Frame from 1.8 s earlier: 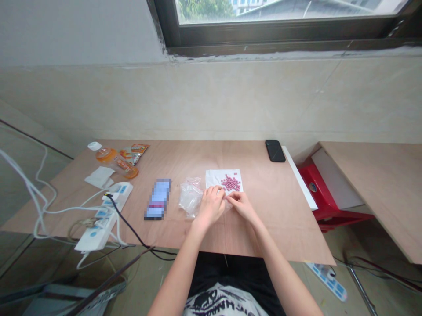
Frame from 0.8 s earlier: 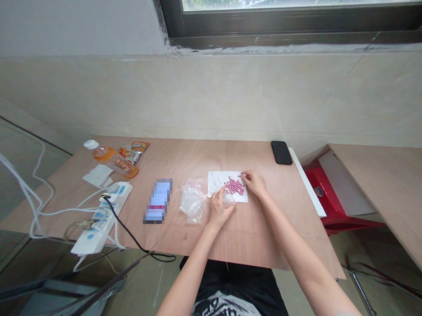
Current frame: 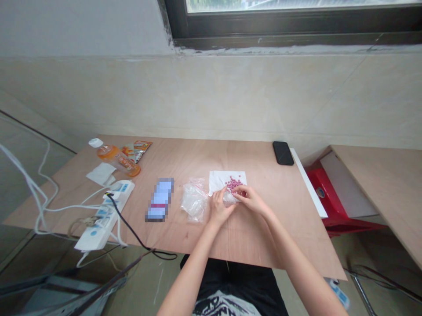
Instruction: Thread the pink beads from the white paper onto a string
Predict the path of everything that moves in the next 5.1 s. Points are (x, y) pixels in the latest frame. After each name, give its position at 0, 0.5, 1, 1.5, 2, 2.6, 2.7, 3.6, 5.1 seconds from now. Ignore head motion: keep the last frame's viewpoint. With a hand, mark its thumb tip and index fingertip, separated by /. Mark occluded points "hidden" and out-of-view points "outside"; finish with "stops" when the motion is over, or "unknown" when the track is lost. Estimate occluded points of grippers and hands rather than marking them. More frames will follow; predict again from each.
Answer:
right hand: (233, 195)/(231, 194) (243, 179)/(242, 176) (241, 177)/(240, 177) (235, 188)/(234, 188) (246, 190)/(245, 189) (245, 196)/(245, 197) stops

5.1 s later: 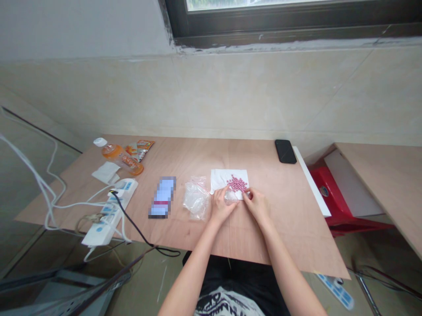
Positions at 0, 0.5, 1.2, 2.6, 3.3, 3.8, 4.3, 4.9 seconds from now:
right hand: (244, 193)/(245, 194) (236, 195)/(236, 195) (246, 192)/(244, 188) (243, 191)/(244, 190) (242, 191)/(245, 195) (242, 197)/(243, 198) (236, 196)/(236, 197) (241, 191)/(243, 191)

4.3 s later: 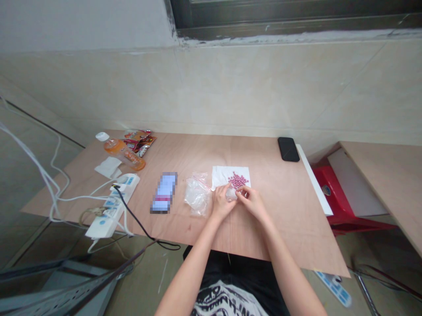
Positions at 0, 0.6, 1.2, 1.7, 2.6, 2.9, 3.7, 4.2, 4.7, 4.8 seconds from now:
small clear zip bag: (231, 194) (231, 194) (231, 194) (231, 194) (231, 193) (226, 191) (222, 190) (235, 196) stops
left hand: (235, 199)/(232, 184) (237, 200)/(232, 184) (237, 199)/(232, 184) (237, 199)/(232, 184) (237, 199)/(232, 184) (236, 195)/(226, 180) (225, 183)/(227, 177) (238, 200)/(237, 186) (239, 199)/(234, 185) (239, 199)/(234, 185)
right hand: (238, 193)/(237, 194) (242, 188)/(244, 189) (246, 190)/(248, 191) (244, 192)/(244, 193) (248, 189)/(247, 188) (246, 189)/(247, 190) (247, 188)/(247, 189) (240, 191)/(239, 191) (244, 188)/(243, 188) (243, 190)/(243, 189)

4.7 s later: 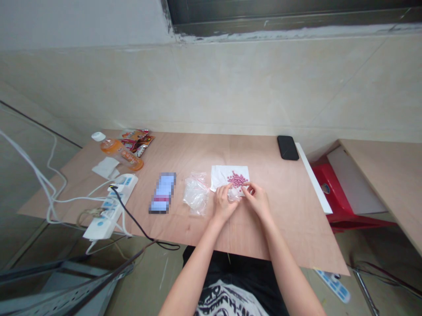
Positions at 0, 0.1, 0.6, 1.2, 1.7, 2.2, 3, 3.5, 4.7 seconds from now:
small clear zip bag: (233, 195) (233, 195) (233, 195) (232, 196) (231, 196) (235, 201) (235, 205) (238, 206) (238, 209)
left hand: (238, 198)/(233, 185) (238, 198)/(233, 184) (237, 199)/(233, 185) (235, 198)/(233, 185) (236, 197)/(230, 183) (234, 197)/(233, 197) (238, 199)/(238, 201) stops
right hand: (243, 188)/(242, 187) (243, 189)/(242, 188) (241, 191)/(241, 191) (237, 195)/(235, 195) (236, 199)/(235, 197) (243, 195)/(239, 192) (242, 198)/(241, 193) (243, 198)/(241, 195) (246, 198)/(246, 193)

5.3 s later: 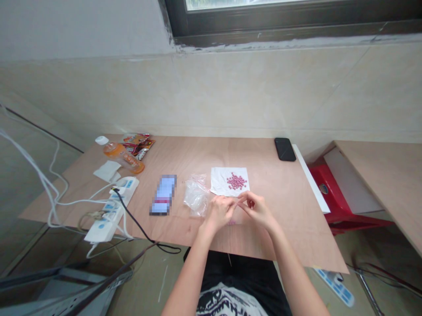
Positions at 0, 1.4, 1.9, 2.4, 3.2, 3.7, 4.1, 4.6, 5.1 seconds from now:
small clear zip bag: (235, 213) (192, 154) (195, 160) stops
small clear zip bag: hidden hidden hidden hidden (202, 191) (229, 197) (230, 197) (232, 198) (233, 199)
left hand: (235, 205)/(238, 207) (186, 150)/(185, 150) (195, 155)/(189, 149) (203, 182)/(197, 176) (210, 192)/(200, 181) (237, 199)/(227, 186) (236, 200)/(227, 187) (238, 202)/(230, 187) (239, 204)/(233, 188)
right hand: (238, 203)/(239, 201) (246, 190)/(245, 189) (247, 190)/(245, 190) (247, 190)/(246, 190) (247, 190)/(246, 190) (245, 191)/(242, 188) (243, 192)/(242, 192) (244, 192)/(243, 191) (240, 196)/(238, 196)

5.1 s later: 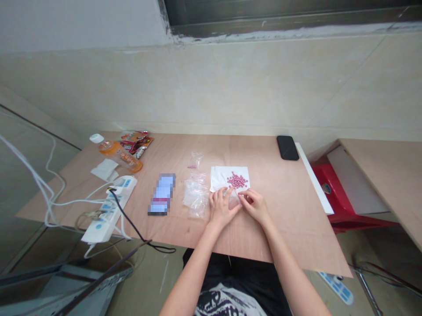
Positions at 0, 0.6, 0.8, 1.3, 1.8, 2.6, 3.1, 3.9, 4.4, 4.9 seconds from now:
right hand: (241, 197)/(238, 196) (248, 190)/(248, 188) (249, 190)/(248, 186) (244, 194)/(244, 191) (243, 197)/(243, 196) (243, 188)/(242, 189) (242, 186)/(241, 185) (238, 193)/(237, 193) (239, 189)/(237, 188) (238, 188)/(237, 188)

